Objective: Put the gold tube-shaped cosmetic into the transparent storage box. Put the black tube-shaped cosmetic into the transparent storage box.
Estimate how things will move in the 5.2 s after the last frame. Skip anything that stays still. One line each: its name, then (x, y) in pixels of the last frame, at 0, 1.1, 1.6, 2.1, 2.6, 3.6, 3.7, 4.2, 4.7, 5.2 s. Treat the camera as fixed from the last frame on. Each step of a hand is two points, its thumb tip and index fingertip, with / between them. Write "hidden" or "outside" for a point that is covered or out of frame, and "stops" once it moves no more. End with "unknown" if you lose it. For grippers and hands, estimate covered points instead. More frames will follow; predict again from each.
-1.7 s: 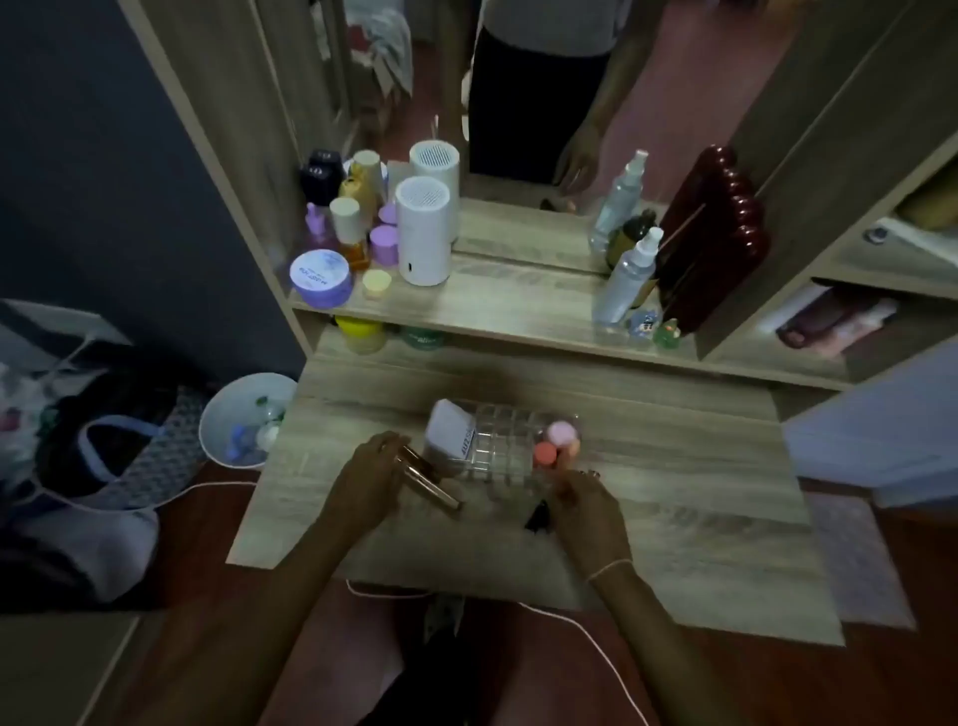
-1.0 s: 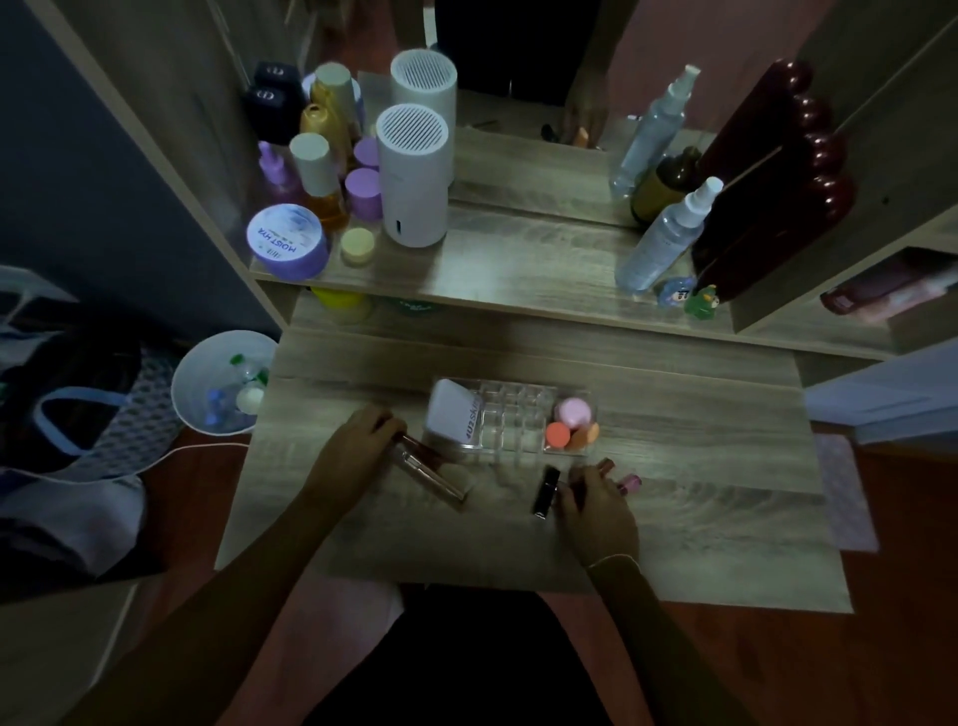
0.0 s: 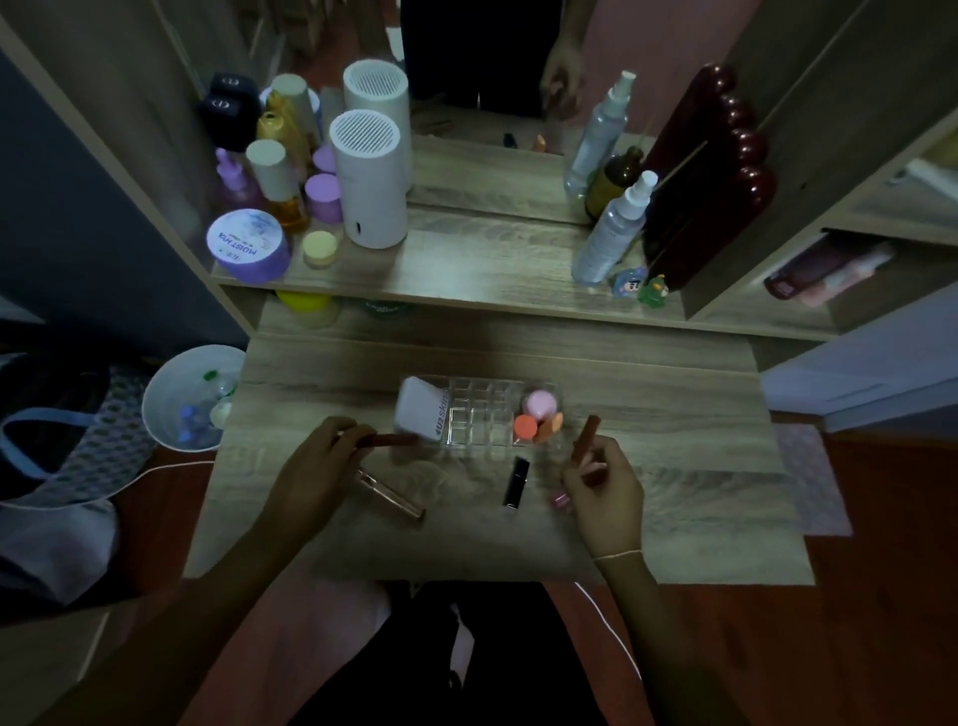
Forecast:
gold cosmetic tube: (391, 495) (391, 495) (391, 495) (391, 495) (391, 495) (399, 476) (399, 477) (415, 480) (444, 433) (454, 391)
black cosmetic tube: (516, 482) (516, 482) (516, 482) (516, 482) (516, 482) (519, 475) (518, 477) (516, 482) (507, 464) (533, 373)
reddish-brown lip gloss tube: (386, 440) (456, 362) (415, 380) (450, 377) (460, 378) stops
reddish-brown lip gloss tube: (584, 440) (497, 398) (496, 384) (494, 384) (491, 383) stops
left hand: (362, 455)/(366, 434) (448, 376)/(451, 354) (427, 384)/(421, 368) (463, 384)/(462, 372) (459, 386)/(462, 369) (405, 484)/(404, 471) (401, 492)/(402, 482) (413, 475)/(412, 472) (449, 440)/(447, 428) (468, 400)/(459, 387)
right hand: (564, 462)/(572, 455) (486, 398)/(487, 387) (488, 395)/(487, 379) (485, 393)/(489, 377) (491, 392)/(487, 379) (508, 489)/(512, 476) (505, 492)/(510, 478) (495, 485)/(512, 462) (502, 471)/(508, 454) (520, 378)/(532, 374)

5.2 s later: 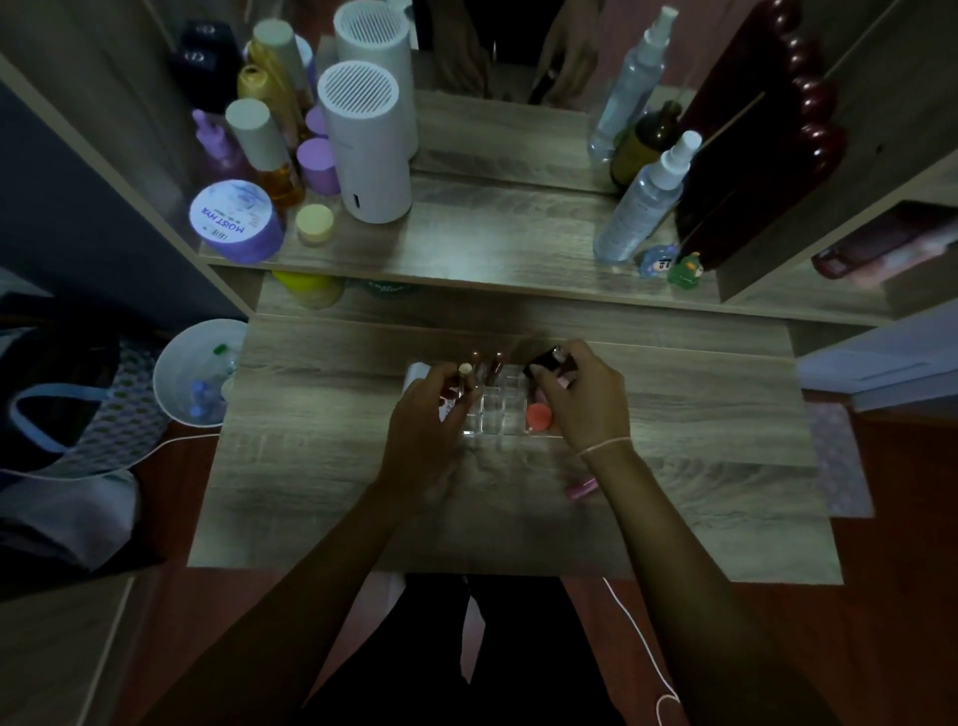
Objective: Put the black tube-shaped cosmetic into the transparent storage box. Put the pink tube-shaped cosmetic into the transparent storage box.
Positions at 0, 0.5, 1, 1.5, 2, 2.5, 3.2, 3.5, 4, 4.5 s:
black cosmetic tube: (548, 362) (526, 367) (517, 376) stops
pink cosmetic tube: (585, 486) (585, 486) (585, 486) (585, 486) (585, 486) (599, 484) (535, 469) (521, 414) (509, 401) (510, 397)
left hand: (476, 391)/(467, 377) (473, 394)/(464, 379) (474, 397)/(458, 381) (455, 423)/(441, 397) (490, 497)/(489, 470) (534, 527)/(527, 492) (497, 522)/(500, 479) (455, 499)/(451, 450) (447, 505)/(441, 452) (431, 500)/(431, 453)
right hand: (533, 368)/(546, 364) (516, 381)/(520, 367) (527, 377)/(527, 359) (546, 372)/(543, 363) (635, 437)/(626, 422) (609, 494)/(606, 455) (534, 471)/(536, 459) (517, 423)/(523, 417) (498, 411)/(503, 399) (525, 396)/(534, 375)

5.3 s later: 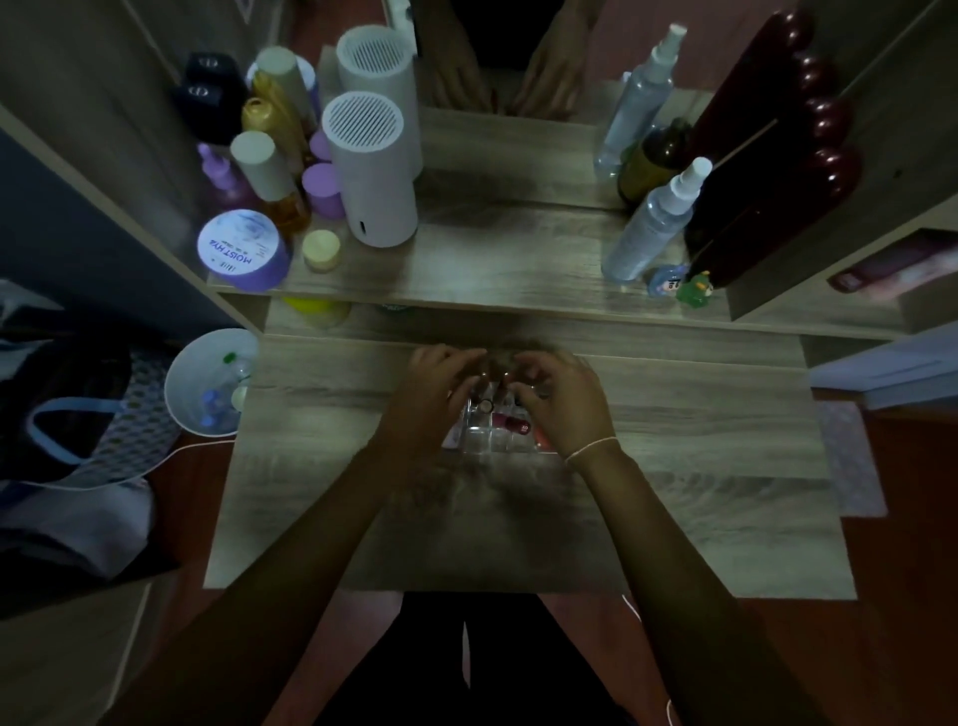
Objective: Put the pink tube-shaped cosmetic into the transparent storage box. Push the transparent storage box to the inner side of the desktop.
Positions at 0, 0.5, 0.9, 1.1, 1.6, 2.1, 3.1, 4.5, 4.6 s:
left hand: (472, 379)/(478, 348) (459, 399)/(487, 355) (460, 425)/(482, 371) (459, 424)/(479, 372) (480, 455)/(484, 401) (478, 457)/(482, 403) (477, 458)/(478, 399) (447, 469)/(408, 421) (450, 470)/(410, 423)
right hand: (515, 387)/(514, 361) (505, 397)/(504, 370) (519, 392)/(511, 366) (521, 395)/(509, 365) (532, 436)/(540, 416) (515, 416)/(519, 400) (528, 415)/(530, 402) (555, 461)/(592, 430) (556, 458)/(590, 430)

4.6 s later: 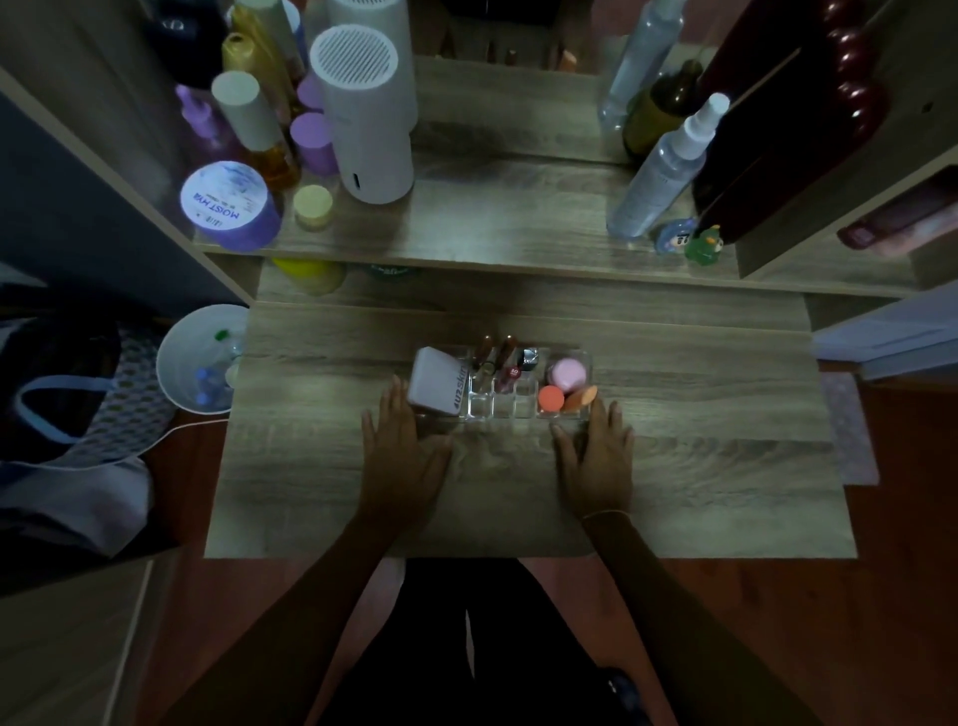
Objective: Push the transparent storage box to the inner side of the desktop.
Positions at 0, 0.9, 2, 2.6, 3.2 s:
transparent storage box: (503, 385) (583, 378) (694, 371) (701, 356) (697, 356)
gold cosmetic tube: (485, 374) (565, 369) (679, 362) (689, 348) (689, 347)
black cosmetic tube: (528, 359) (607, 354) (713, 348) (721, 337) (721, 336)
pink cosmetic tube: (510, 376) (587, 372) (697, 359) (706, 346) (705, 346)
reddish-brown lip gloss tube: (484, 350) (565, 340) (674, 337) (683, 323) (682, 321)
reddish-brown lip gloss tube: (506, 350) (587, 344) (697, 336) (704, 322) (702, 321)
left hand: (452, 438)/(409, 392) (542, 430)/(496, 379) (650, 421)/(615, 365) (657, 409)/(623, 357) (658, 452)/(625, 398)
right hand: (559, 425)/(593, 397) (633, 423)/(668, 399) (736, 406)/(771, 380) (751, 392)/(778, 369) (730, 423)/(768, 395)

